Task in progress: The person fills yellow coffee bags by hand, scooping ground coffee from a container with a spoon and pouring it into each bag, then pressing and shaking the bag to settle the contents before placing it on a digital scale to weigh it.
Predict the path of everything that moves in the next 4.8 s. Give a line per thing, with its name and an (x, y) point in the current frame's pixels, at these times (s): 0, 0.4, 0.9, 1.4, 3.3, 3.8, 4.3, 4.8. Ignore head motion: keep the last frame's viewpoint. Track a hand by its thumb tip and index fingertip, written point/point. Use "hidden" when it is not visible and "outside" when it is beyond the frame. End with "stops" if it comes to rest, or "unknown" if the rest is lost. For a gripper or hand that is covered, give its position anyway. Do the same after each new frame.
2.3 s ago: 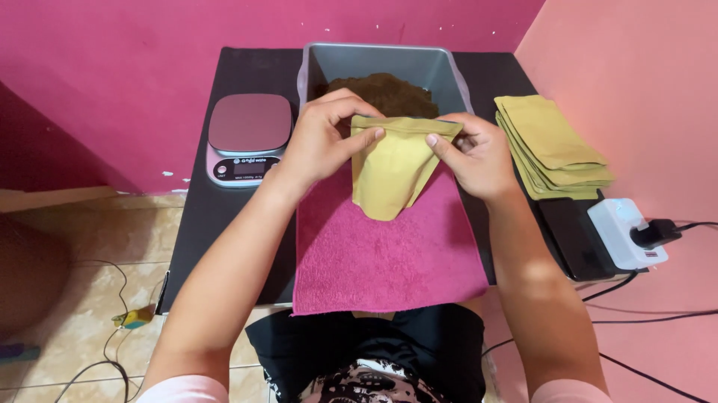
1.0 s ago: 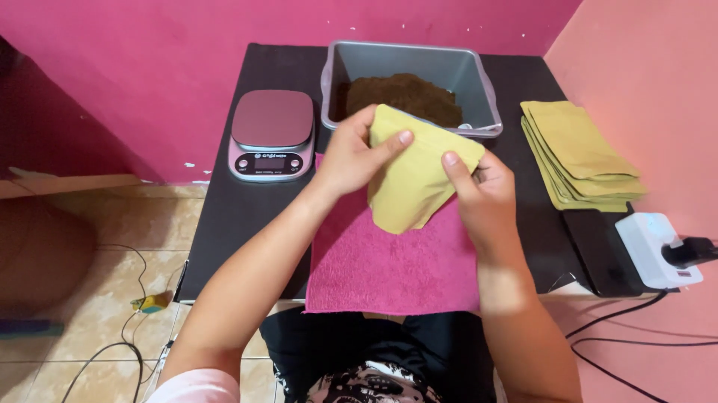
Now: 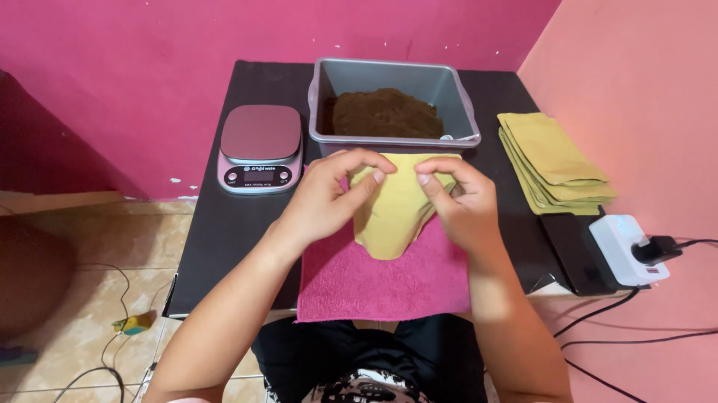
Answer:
yellow coffee bag: (395, 206) (397, 214) (397, 210) (398, 198) outside (523, 74) stops
yellow coffee bag: (552, 148) (552, 148) (552, 148) (552, 148) (552, 148) (552, 148) (544, 153) (552, 17)
left hand: (380, 179)/(393, 173) (392, 205)/(395, 170) (377, 201)/(377, 172) (361, 182)/(366, 165) (235, 233)/(237, 222) (304, 194)/(304, 184) (310, 191)/(307, 186) (345, 207)/(343, 199)
right hand: (416, 180)/(417, 169) (408, 206)/(415, 173) (417, 201)/(423, 174) (447, 180)/(446, 167) (541, 63)/(543, 37) (533, 163)/(560, 143) (551, 152)/(564, 150) (621, 11)/outside

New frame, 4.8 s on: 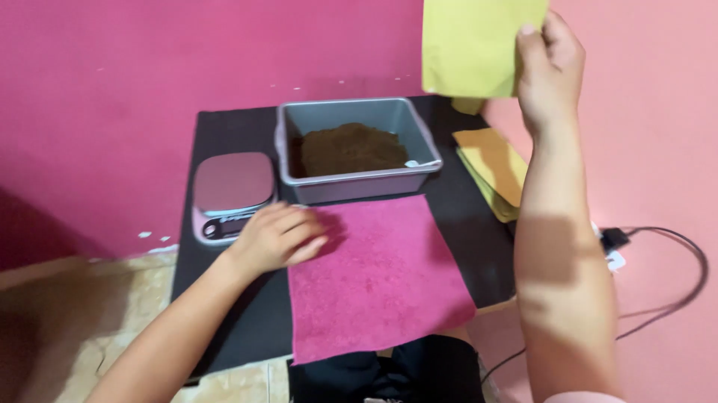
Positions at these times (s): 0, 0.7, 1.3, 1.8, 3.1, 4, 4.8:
yellow coffee bag: (480, 43) (335, 202) (326, 237) (328, 210) (324, 208) (339, 223) (363, 251)
left hand: (324, 237)/(321, 229) (307, 199)/(291, 171) (314, 238)/(291, 236) (285, 202)/(282, 202) (298, 199)/(296, 206) (359, 302)/(329, 179) (367, 312)/(342, 208)
right hand: (532, 35)/(525, 7) (367, 230)/(362, 218) (333, 308)/(336, 215) (347, 269)/(361, 193) (356, 261)/(352, 190) (348, 268)/(342, 195) (353, 240)/(343, 199)

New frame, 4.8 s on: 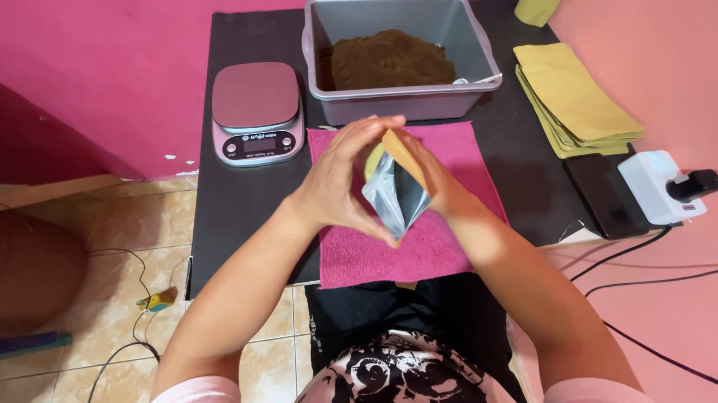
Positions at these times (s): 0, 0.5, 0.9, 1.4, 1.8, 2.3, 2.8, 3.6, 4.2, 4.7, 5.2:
yellow coffee bag: (395, 182) (381, 183) (407, 179) (401, 186) (399, 194) (406, 200) (410, 198) (210, 55) (267, 81) (255, 83) (259, 84)
left hand: (403, 245)/(386, 122) (377, 191)/(373, 187) (378, 240)/(370, 173) (412, 223)/(391, 139) (412, 201)/(389, 127) (422, 208)/(398, 138) (417, 194)/(396, 143) (244, 94)/(152, 65) (267, 125)/(234, 42) (283, 137)/(267, 70) (269, 121)/(244, 70)
right hand: (390, 166)/(381, 118) (375, 165)/(380, 139) (400, 148)/(378, 131) (385, 158)/(384, 117) (396, 148)/(376, 120) (394, 159)/(365, 131) (403, 159)/(390, 127) (385, 172)/(393, 123) (390, 172)/(387, 140) stops

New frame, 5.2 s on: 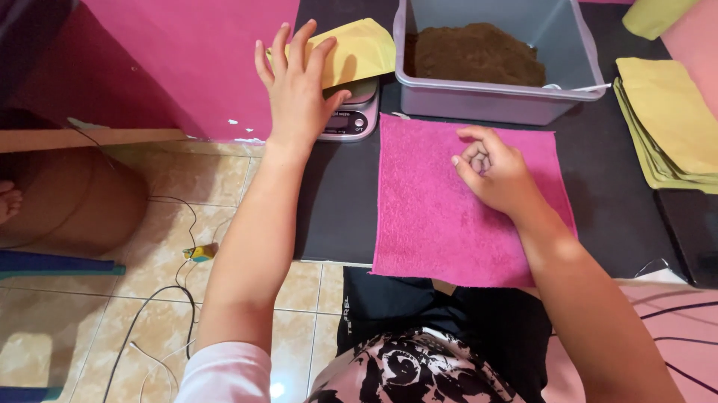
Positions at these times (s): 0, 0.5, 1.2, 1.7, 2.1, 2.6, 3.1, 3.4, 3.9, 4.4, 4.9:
white plastic spoon: (577, 88) (577, 88) (577, 88) (577, 88) (577, 88) (577, 88) (577, 88) (577, 88) (577, 88) (566, 96) (557, 73)
left hand: (343, 97)/(331, 40) (349, 118)/(342, 44) (350, 99)/(320, 32) (345, 95)/(318, 40) (346, 92)/(320, 42) (343, 99)/(324, 49) (343, 94)/(325, 50) (345, 93)/(325, 50) (347, 93)/(326, 49) (351, 89)/(324, 49) (352, 70)/(332, 4)
right hand: (458, 162)/(461, 135) (458, 162)/(459, 137) (458, 163)/(459, 137) (458, 163)/(460, 137) (457, 164)/(457, 141) (458, 168)/(454, 146) (457, 168)/(454, 148) (459, 169)/(454, 152) (469, 161)/(464, 149) (576, 105)/(591, 97) (567, 61)/(569, 59)

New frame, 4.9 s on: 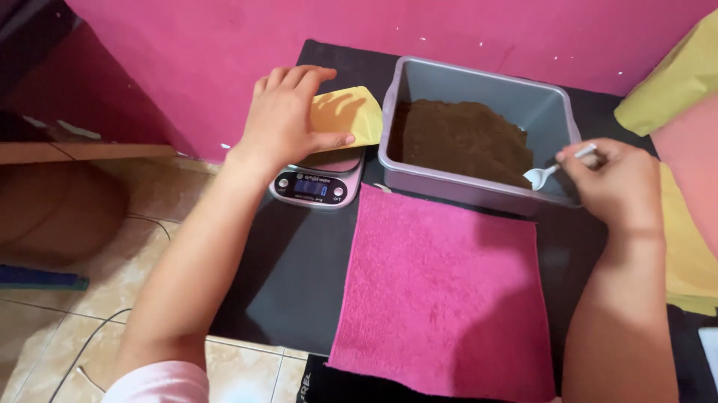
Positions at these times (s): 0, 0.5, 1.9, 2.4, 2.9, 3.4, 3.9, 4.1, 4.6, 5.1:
yellow coffee bag: (334, 118) (339, 107) (422, 75) (425, 73) (448, 42) (433, 42) (425, 10) outside outside (411, 37)
white plastic spoon: (558, 166) (552, 109) (640, 62) (621, 59) (538, 124) (534, 126) (536, 121) (518, 131) (539, 116) (573, 81)
left hand: (344, 140)/(329, 74) (354, 149)/(343, 84) (410, 125)/(433, 29) (414, 126)/(425, 23) (443, 90)/outside (432, 84)/outside (430, 57)/outside (412, 34)/outside (423, 39)/outside (401, 95)/outside
right hand: (569, 158)/(571, 156) (579, 97)/(573, 98) outside/(689, 50) (677, 56)/(652, 47) (566, 114)/(541, 116) (563, 112)/(541, 117) (569, 116)/(554, 114) (548, 127)/(532, 130) (572, 109)/(559, 109) (621, 81)/(605, 73)

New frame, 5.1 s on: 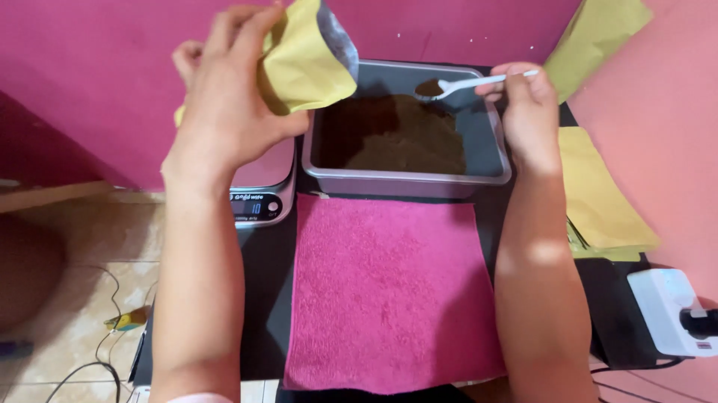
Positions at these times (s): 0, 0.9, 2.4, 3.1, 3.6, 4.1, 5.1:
yellow coffee bag: (297, 65) (318, 91) hidden hidden (221, 256) (239, 258) (252, 252)
white plastic spoon: (473, 82) (472, 72) (460, 129) stops
left hand: (302, 122)/(281, 10) (322, 136)/(304, 47) unknown
right hand: (515, 77)/(500, 70) (518, 65)/(502, 63) (519, 296)/(543, 284) (482, 296)/(498, 281) (508, 174)/(517, 171) (497, 177)/(485, 181) (483, 208)/(494, 184)

